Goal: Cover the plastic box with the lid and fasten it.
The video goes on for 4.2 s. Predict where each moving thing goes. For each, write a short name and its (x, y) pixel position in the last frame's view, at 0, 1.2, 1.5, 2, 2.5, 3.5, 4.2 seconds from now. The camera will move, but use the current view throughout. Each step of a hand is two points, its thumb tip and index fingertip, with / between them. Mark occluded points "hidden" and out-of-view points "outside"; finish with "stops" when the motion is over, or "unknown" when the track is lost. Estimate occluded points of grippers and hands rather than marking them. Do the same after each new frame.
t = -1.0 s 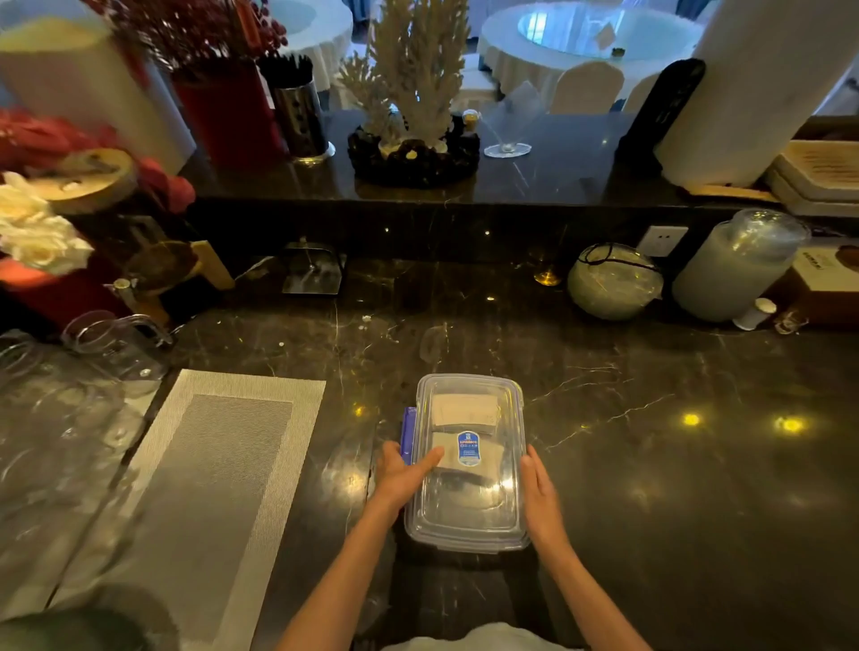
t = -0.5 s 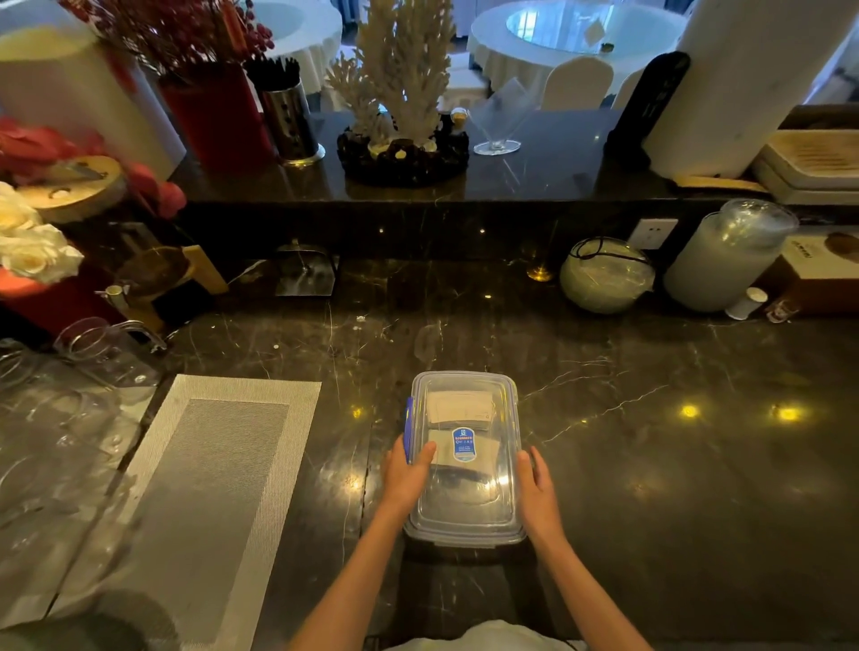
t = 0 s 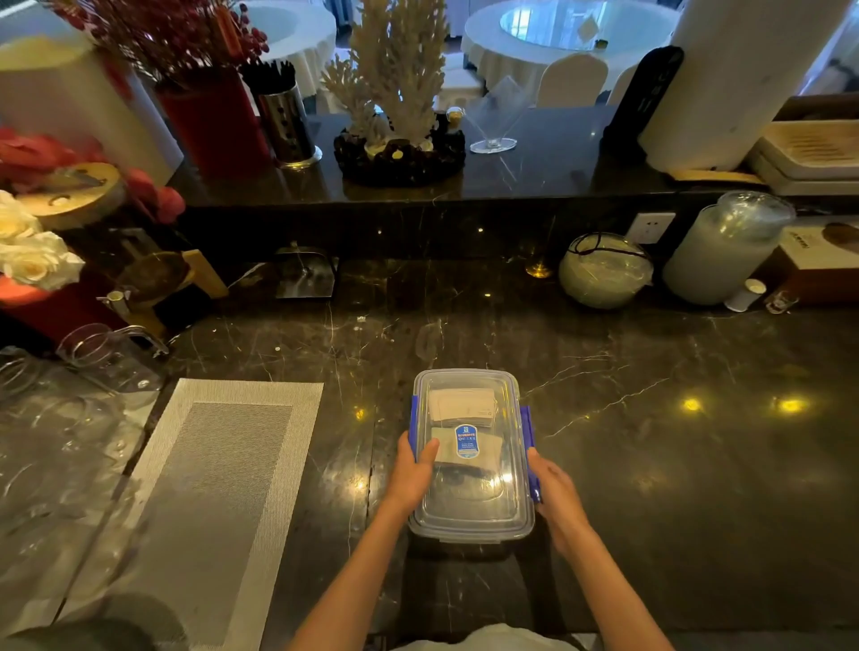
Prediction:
clear plastic box with blue-clip lid: (468, 455) (468, 455) (468, 456) (478, 446) (470, 454) (462, 358) (461, 269)
left hand: (435, 440)/(419, 430) (439, 394)/(417, 368) (472, 357)/(464, 356) (414, 404)/(413, 406) (404, 455)/(395, 421) (445, 418)/(432, 373) (454, 315)/(437, 276)
right hand: (528, 453)/(514, 457) (524, 481)/(550, 478) (510, 516)/(502, 525) (554, 434)/(584, 428) (534, 439)/(543, 415) (467, 416)/(481, 377) (468, 305)/(478, 279)

